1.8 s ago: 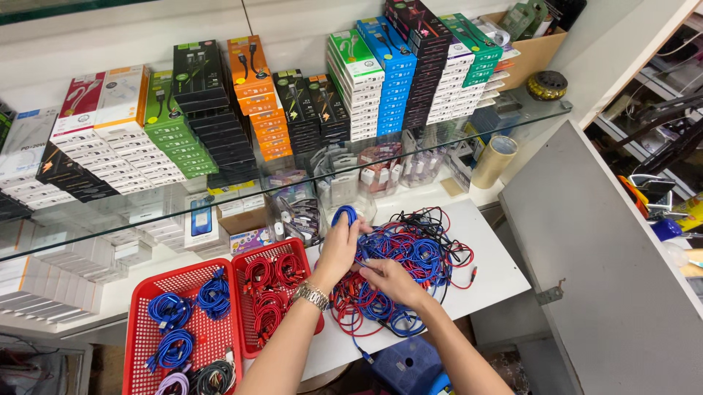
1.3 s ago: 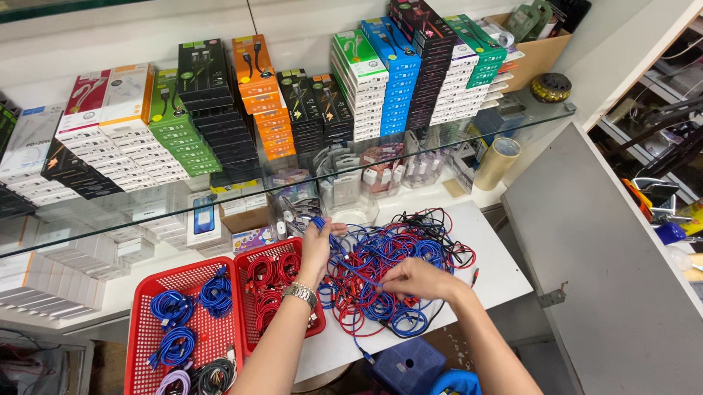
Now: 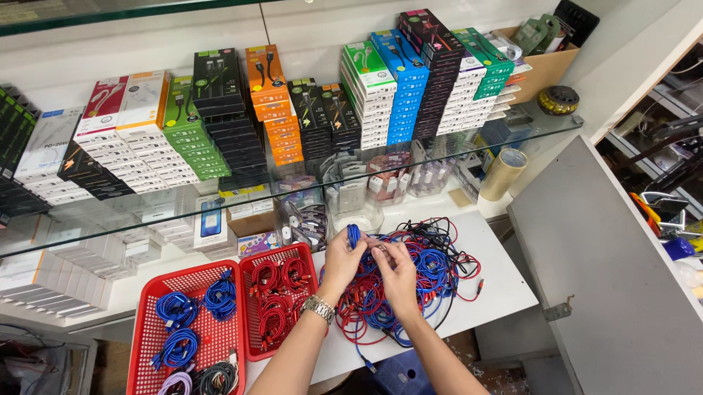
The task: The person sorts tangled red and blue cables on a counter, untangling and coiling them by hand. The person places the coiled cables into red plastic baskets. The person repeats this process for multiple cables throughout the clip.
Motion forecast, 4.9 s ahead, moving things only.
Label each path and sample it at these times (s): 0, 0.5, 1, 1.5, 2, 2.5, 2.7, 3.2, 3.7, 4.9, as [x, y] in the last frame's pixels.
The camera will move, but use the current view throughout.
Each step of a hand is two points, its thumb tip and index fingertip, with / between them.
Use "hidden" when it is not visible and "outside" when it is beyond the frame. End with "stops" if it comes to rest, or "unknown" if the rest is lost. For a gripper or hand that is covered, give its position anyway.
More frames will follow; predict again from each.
blue braided cable: [354, 236] [371, 246] [379, 253] [337, 253] [253, 289] [186, 333] [179, 334] [179, 326] [179, 346] [179, 346]
left hand: [363, 241]/[363, 239] [368, 249]/[372, 249] [376, 262]/[374, 252] [327, 252]/[316, 245] [229, 298]/[225, 293] [151, 353]/[151, 347] [150, 353]/[139, 344] [156, 342]/[146, 331] [221, 286]/[220, 280] [400, 250]/[401, 246]
right hand: [373, 252]/[372, 242] [371, 254]/[371, 244] [380, 257]/[383, 252] [347, 249]/[345, 242] [258, 280]/[253, 277] [189, 323]/[187, 319] [180, 327]/[180, 316] [176, 321]/[178, 307] [231, 278]/[231, 267] [436, 276]/[438, 264]

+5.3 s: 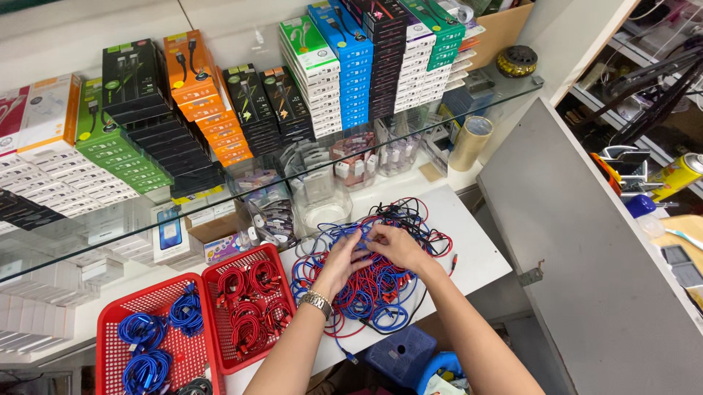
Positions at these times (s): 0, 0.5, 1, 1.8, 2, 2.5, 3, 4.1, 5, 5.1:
blue braided cable: [362, 236] [363, 235] [357, 242] [332, 242] [327, 237] [332, 235] [347, 230] [323, 230] [314, 224] [313, 227]
left hand: [357, 234]/[361, 235] [323, 245]/[332, 247] [349, 242]/[354, 237] [308, 244]/[312, 240] [318, 249]/[307, 255] [299, 259]/[289, 263] [352, 262]/[349, 254] [321, 243]/[330, 246] [303, 248]/[279, 232] [297, 249]/[278, 224]
right hand: [371, 245]/[374, 240] [416, 214]/[414, 218] [369, 238]/[364, 238] [346, 247]/[348, 246] [344, 230]/[348, 227] [374, 218]/[384, 215] [355, 195]/[344, 194] [343, 223]/[336, 227] [349, 216]/[337, 217] [345, 220]/[331, 221]

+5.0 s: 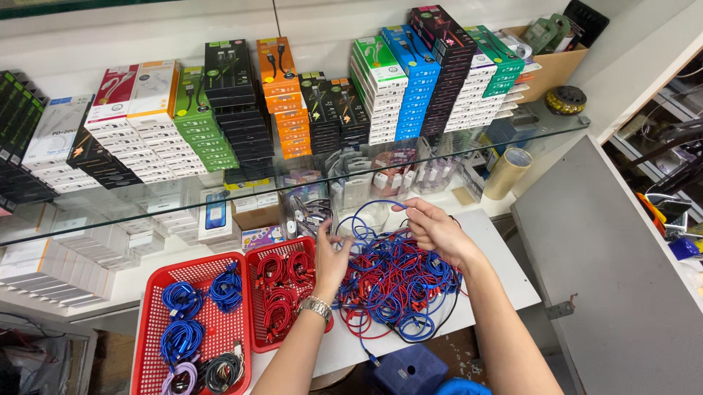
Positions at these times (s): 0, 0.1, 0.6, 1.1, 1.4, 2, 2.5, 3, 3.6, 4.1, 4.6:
blue braided cable: [368, 217] [368, 220] [393, 232] [398, 229] [384, 234] [359, 229] [375, 227] [375, 240] [360, 245] [366, 237] [359, 234]
left hand: [352, 239]/[331, 221] [347, 238]/[333, 213] [357, 223]/[352, 239] [382, 232]/[376, 245] [385, 238]/[382, 246] [335, 220]/[344, 227] [349, 227]/[357, 234] [363, 244]/[369, 256] [353, 244]/[359, 262] [356, 273]/[357, 264] [344, 242]/[355, 256]
right hand: [410, 211]/[397, 211] [405, 214]/[392, 214] [465, 239]/[469, 240] [446, 237]/[449, 220] [395, 236]/[390, 232] [376, 232]/[371, 242] [427, 230]/[428, 210] [391, 237]/[386, 229] [364, 251]/[359, 239] [384, 231]/[379, 221] [384, 230]/[376, 223]

